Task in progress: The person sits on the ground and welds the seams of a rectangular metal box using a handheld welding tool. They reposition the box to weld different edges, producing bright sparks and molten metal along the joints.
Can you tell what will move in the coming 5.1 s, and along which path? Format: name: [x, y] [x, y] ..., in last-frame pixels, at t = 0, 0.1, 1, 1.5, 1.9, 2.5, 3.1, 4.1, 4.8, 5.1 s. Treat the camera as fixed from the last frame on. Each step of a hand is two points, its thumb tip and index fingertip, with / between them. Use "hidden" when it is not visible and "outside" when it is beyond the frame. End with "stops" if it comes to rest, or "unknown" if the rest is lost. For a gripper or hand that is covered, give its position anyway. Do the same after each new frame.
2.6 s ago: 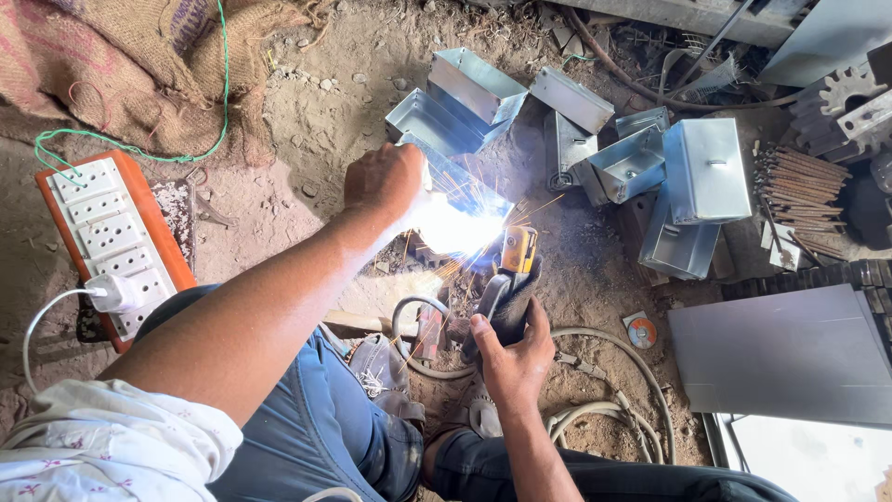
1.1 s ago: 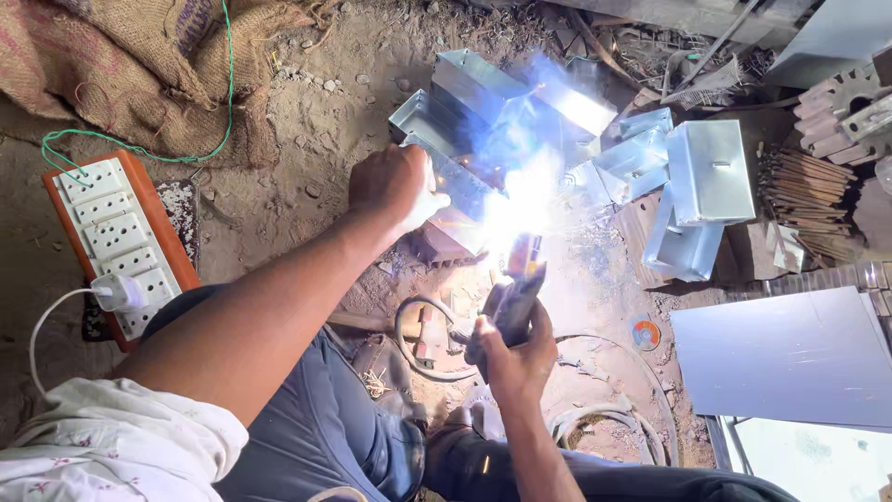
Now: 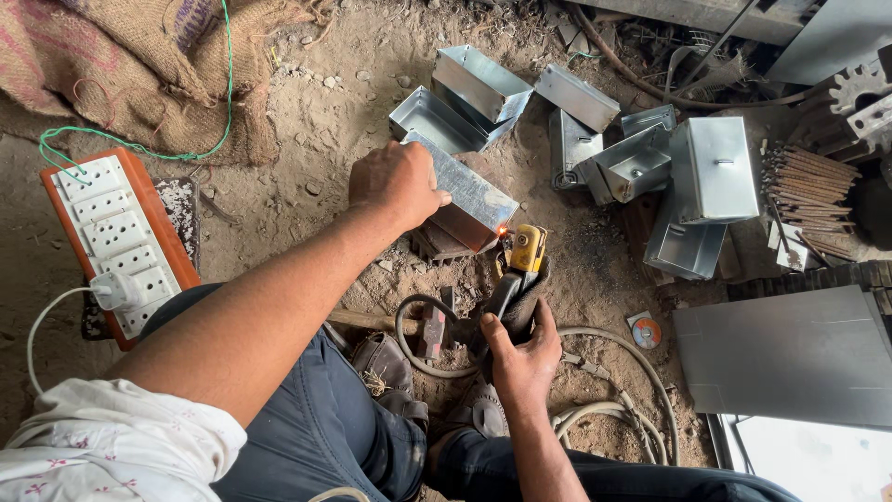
yellow and black welding electrode holder: [516, 283] [515, 283] [515, 284] [515, 284] [522, 284] [527, 277] [526, 273] [536, 270] [523, 272] [522, 275]
right hand: [489, 316]/[531, 294] [489, 316]/[526, 294] [489, 316]/[530, 295] [488, 317]/[518, 294] [493, 313]/[523, 296] [504, 305]/[523, 287] [506, 306]/[518, 287] [511, 304]/[529, 285] [501, 305]/[517, 286] [499, 306]/[513, 291]

